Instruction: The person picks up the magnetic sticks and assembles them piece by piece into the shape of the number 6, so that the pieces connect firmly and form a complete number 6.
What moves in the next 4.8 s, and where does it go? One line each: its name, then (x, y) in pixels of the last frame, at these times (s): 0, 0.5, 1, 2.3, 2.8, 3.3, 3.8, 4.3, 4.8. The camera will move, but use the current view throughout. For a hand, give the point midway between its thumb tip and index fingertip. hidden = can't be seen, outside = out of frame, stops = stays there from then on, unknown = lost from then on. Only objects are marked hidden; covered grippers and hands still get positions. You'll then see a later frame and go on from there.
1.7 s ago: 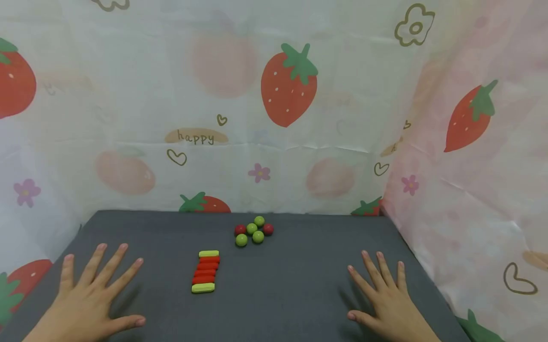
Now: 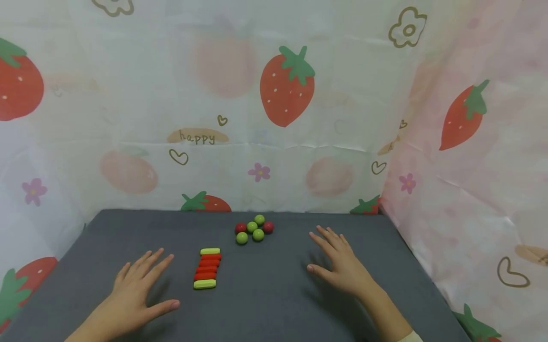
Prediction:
yellow magnetic stick: (205, 284) (205, 284) (205, 284) (205, 283) (204, 285) (205, 287) (205, 287) (212, 278) (225, 273)
red magnetic ball: (268, 227) (268, 227) (268, 227) (268, 227) (267, 227) (268, 227) (274, 227) (274, 246) (274, 267)
left hand: (182, 270) (192, 270) (197, 271) (203, 277) (202, 278) (203, 281) (204, 279) (209, 272) (223, 268)
right hand: (304, 246) (290, 234) (280, 224) (266, 221) (264, 222) (265, 222) (271, 222) (271, 241) (271, 260)

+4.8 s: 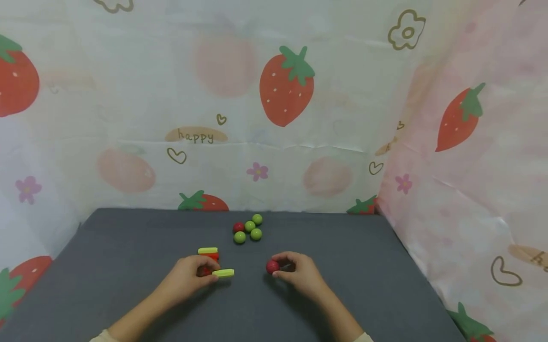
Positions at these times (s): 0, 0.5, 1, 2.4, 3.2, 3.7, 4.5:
yellow magnetic stick: (223, 273) (238, 271) (248, 276) (258, 280) (267, 281) stops
red magnetic ball: (272, 267) (273, 272) (270, 275) (273, 279) (283, 280) stops
left hand: (221, 267) (234, 265) (244, 269) (253, 273) (262, 274) (255, 261) (239, 228)
right hand: (269, 260) (269, 265) (267, 267) (265, 269) (266, 274) stops

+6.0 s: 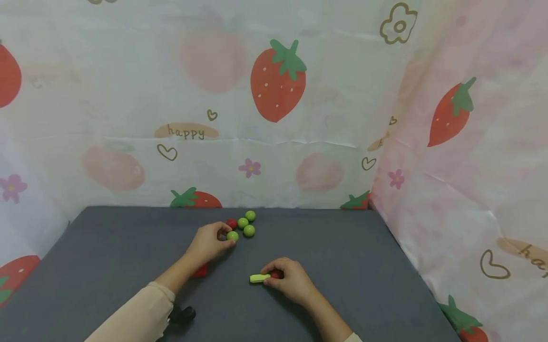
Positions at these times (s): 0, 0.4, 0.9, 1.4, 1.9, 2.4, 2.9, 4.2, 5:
green magnetic ball: (232, 237) (233, 250) (236, 265) (240, 275) stops
left hand: (233, 232) (234, 244) (238, 260) (241, 268) (245, 270) (244, 270) (239, 270) (197, 265) (196, 271)

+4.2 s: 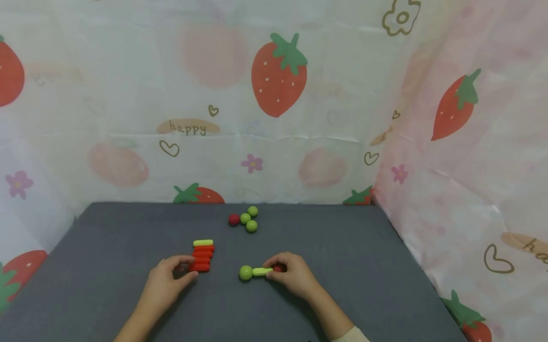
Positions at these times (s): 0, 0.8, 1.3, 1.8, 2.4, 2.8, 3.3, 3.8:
yellow magnetic stick: (263, 272) (262, 271) (263, 272) (261, 269) (250, 260) stops
red magnetic ball: (278, 270) (278, 270) (278, 270) (276, 267) (265, 258) stops
green magnetic ball: (246, 273) (245, 272) (246, 273) (244, 271) (234, 261) stops
red magnetic stick: (200, 268) (200, 271) (200, 271) (200, 272) (201, 272) (208, 273) (218, 272) (224, 270)
left hand: (200, 260) (199, 266) (199, 267) (200, 268) (201, 267) (207, 270) (217, 268) (223, 266)
right hand: (263, 264) (262, 263) (263, 263) (261, 261) (251, 253) stops

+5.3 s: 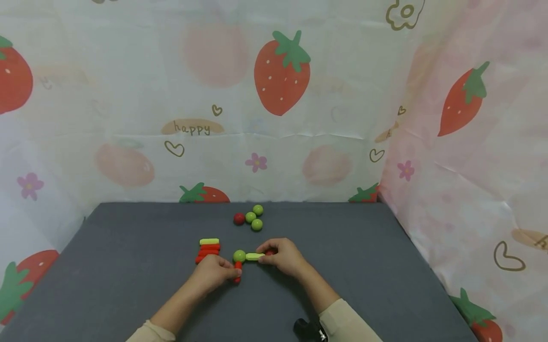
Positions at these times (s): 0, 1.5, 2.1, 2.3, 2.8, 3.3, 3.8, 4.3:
red magnetic stick: (238, 272) (238, 272) (238, 272) (237, 272) (240, 269) (242, 264) stops
green magnetic ball: (257, 224) (257, 226) (257, 225) (255, 226) (256, 238) (255, 262) (249, 280) (244, 278)
left hand: (238, 267) (237, 267) (237, 266) (237, 266) (239, 263) (242, 258) stops
right hand: (255, 250) (255, 220) (254, 220) (254, 221) (254, 233) (253, 254) (248, 272) (243, 271)

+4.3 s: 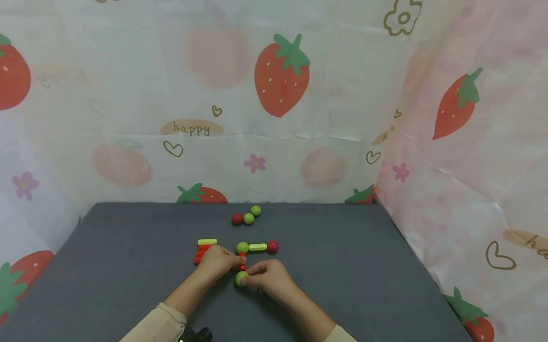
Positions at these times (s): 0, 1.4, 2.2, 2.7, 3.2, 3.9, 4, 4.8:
green magnetic ball: (242, 278) (242, 276) (242, 275) (242, 275) (241, 274) (239, 272) (240, 271) (239, 266)
red magnetic stick: (200, 260) (200, 260) (204, 260) (205, 261) (207, 262) (210, 269) (211, 271) (226, 279)
left hand: (241, 257) (211, 248) (202, 255) (204, 257) (205, 258) (208, 264) (209, 266) (223, 277)
right hand: (242, 271) (242, 268) (243, 269) (243, 268) (242, 268) (241, 264) (241, 263) (239, 259)

